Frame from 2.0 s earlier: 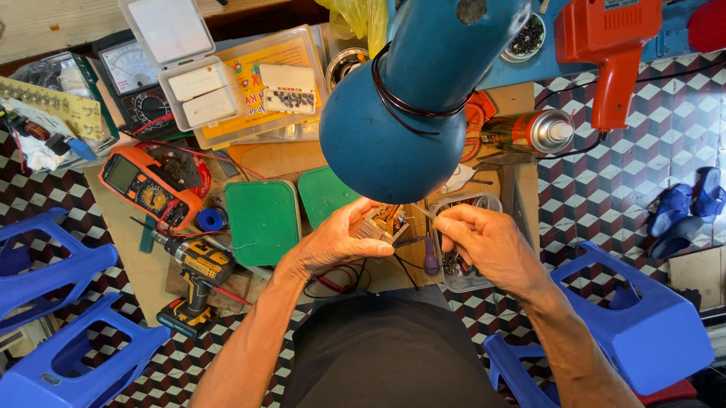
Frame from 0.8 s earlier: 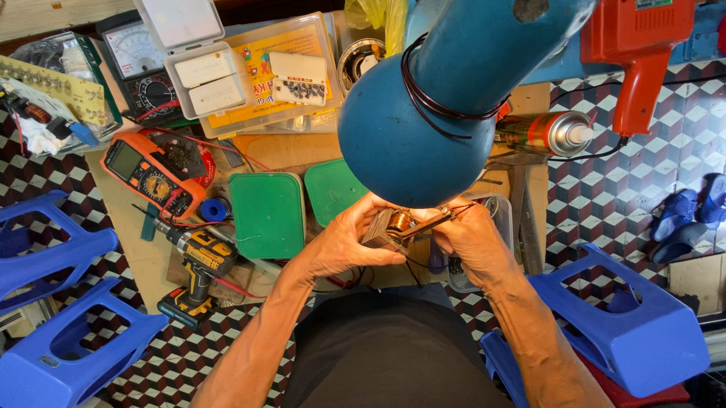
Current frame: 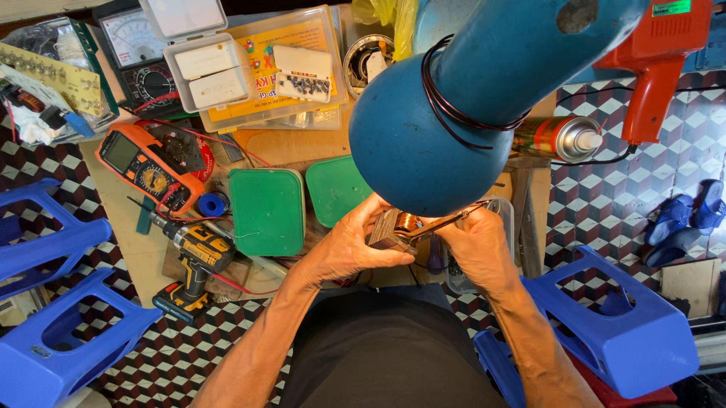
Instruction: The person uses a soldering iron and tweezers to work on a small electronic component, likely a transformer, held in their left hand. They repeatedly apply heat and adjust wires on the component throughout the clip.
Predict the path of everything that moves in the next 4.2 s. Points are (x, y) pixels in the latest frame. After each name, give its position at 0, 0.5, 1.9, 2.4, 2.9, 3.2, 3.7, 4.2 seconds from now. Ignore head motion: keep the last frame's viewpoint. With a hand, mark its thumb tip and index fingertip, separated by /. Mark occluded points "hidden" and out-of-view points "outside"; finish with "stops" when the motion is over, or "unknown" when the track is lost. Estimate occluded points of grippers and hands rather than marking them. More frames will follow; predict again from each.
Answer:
transformer with copper coil and arm: (398, 230) (397, 233) (384, 229) (383, 229) (374, 238) (378, 245) (368, 241) (373, 241)
metal tweezers: hidden hidden hidden hidden (428, 220) (449, 217) (450, 244) (441, 261)
left hand: (409, 262)/(411, 203) (410, 259)/(406, 211) (395, 251)/(395, 192) (389, 252)/(398, 193) (384, 269)/(390, 217) (364, 250)/(385, 216) (340, 208)/(404, 225) (345, 200)/(405, 232)
right hand: (427, 218)/(425, 209) (432, 232)/(429, 221) (416, 211)/(419, 202) (414, 217)/(415, 208) (406, 226)/(401, 219) (431, 233)/(426, 225) (432, 264)/(426, 245) (422, 277)/(414, 244)

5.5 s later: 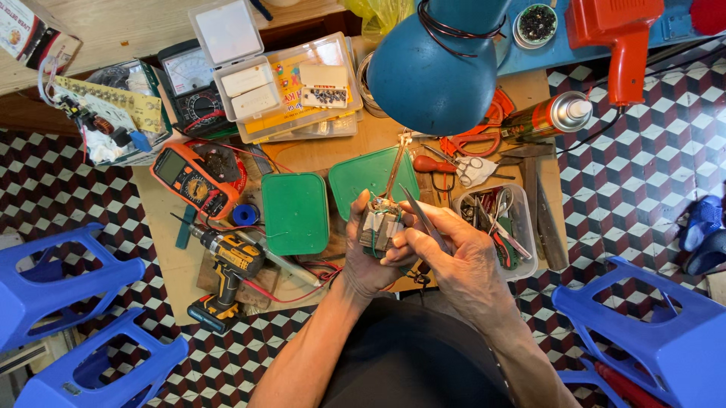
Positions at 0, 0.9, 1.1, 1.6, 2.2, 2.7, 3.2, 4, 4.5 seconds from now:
transformer with copper coil and arm: (379, 223) (402, 228) (402, 230) (407, 227) (405, 227) (407, 229) stops
metal tweezers: (428, 222) (452, 193) (452, 189) (452, 196) (450, 203) (450, 204) stops
left hand: (359, 191)/(407, 220) (413, 246)/(407, 213) (425, 253)/(410, 206) (429, 254)/(409, 201) (427, 254)/(408, 201) (427, 256)/(410, 203) stops
right hand: (414, 234)/(403, 208) (438, 203)/(431, 209) (439, 204)/(430, 208) (441, 217)/(433, 212) (430, 209)/(425, 210) (433, 210)/(427, 214) (428, 214)/(424, 211) stops

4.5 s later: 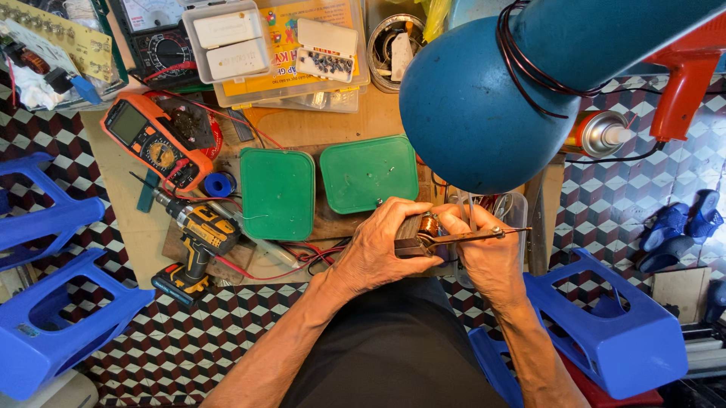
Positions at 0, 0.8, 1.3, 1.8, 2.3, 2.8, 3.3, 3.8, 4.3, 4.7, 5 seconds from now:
transformer with copper coil and arm: (420, 235) (397, 214) (398, 214) (398, 215) (415, 229) (415, 231) stops
metal tweezers: (467, 211) (440, 218) (438, 218) (438, 218) (450, 231) (449, 228) (452, 230) stops
left hand: (437, 266)/(428, 205) (418, 232)/(407, 191) (418, 234)/(406, 191) (419, 234)/(407, 192) (437, 258)/(421, 198) (438, 261)/(423, 200) stops
right hand: (446, 215)/(439, 212) (456, 234)/(445, 232) (454, 227)/(437, 243) (451, 225)/(436, 240) (462, 243)/(446, 247) (462, 250)/(451, 244) (464, 251)/(459, 241) (473, 250)/(468, 239) stops

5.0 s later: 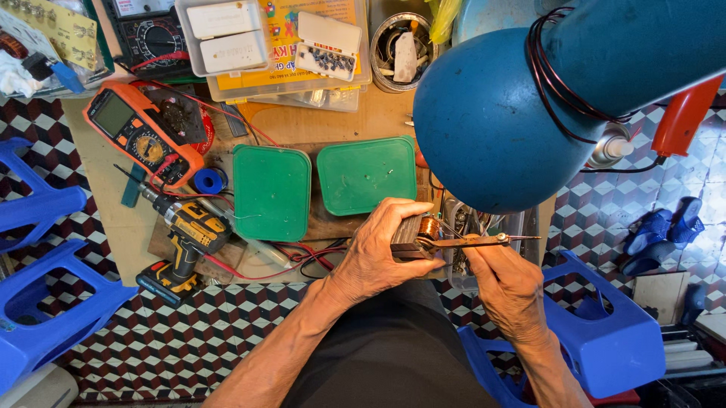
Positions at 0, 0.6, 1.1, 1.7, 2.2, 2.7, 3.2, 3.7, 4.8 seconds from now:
metal tweezers: (453, 232) (451, 231) (456, 230) (497, 244) (442, 213) (440, 213) (440, 210) (440, 209) hidden
right hand: (472, 251)/(468, 238) (469, 249)/(466, 241) (470, 247)/(471, 239) (486, 255)/(481, 241) (454, 229)/(447, 226) (453, 228)/(448, 229) (448, 232)/(444, 235) (448, 227)/(443, 237) (453, 234)/(445, 235)

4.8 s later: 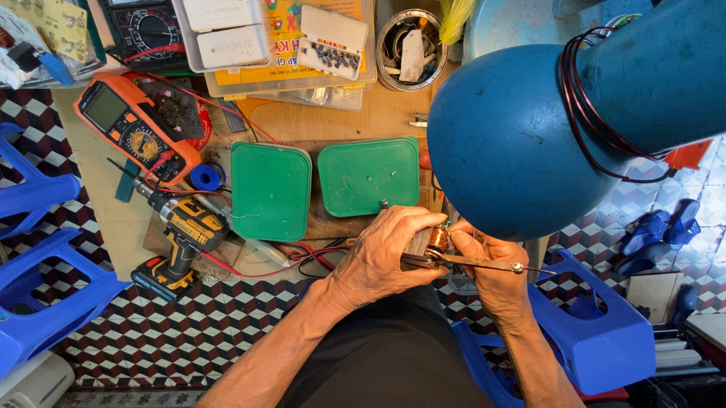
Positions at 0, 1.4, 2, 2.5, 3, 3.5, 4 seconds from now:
transformer with copper coil and arm: (429, 246) (430, 213) (432, 209) (431, 203) (437, 204) (430, 198) (437, 197)
metal tweezers: hidden (512, 269) (545, 261) (576, 243) (542, 278) (521, 255) (530, 269)
left hand: (439, 276)/(440, 216) (451, 229)/(423, 180) (459, 231)/(428, 174) (461, 227)/(432, 173) (465, 217)/(437, 174) (460, 212)/(429, 167) (466, 209)/(431, 162)
right hand: (458, 235)/(449, 235) (450, 240)/(455, 217) (565, 261)/(556, 226) (580, 225)/(551, 212) (493, 250)/(504, 232) (497, 243)/(494, 224) (481, 228)/(495, 216)

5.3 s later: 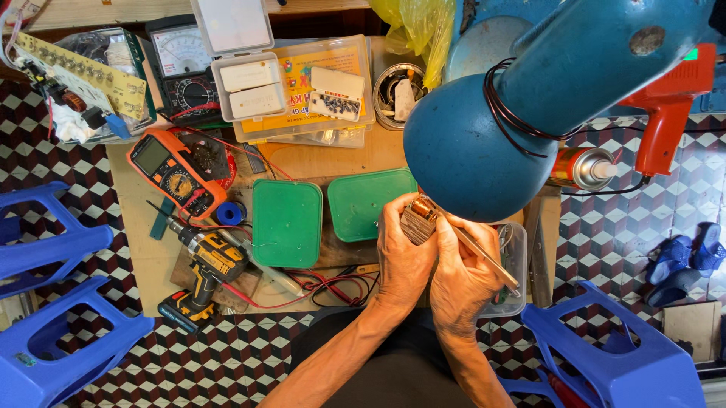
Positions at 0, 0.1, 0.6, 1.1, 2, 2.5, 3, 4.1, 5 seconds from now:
metal tweezers: (480, 252) (483, 248) (480, 245) (489, 239) (499, 225) (494, 231) (493, 235) (500, 236) (526, 229)
left hand: (446, 224)/(413, 199) (446, 224)/(414, 199) (444, 225)/(412, 200) (446, 228)/(415, 200) (448, 227)/(419, 197) (447, 228)/(418, 198) (447, 227)/(420, 199) (444, 232)/(421, 200) (456, 221)/(426, 188)
right hand: (443, 224)/(450, 216) (444, 222)/(451, 217) (443, 219)/(449, 210) (449, 215)/(455, 209) (453, 207)/(462, 200) (453, 210)/(465, 198) (454, 214)/(463, 202) (462, 217)/(472, 213) (475, 204)/(488, 202)

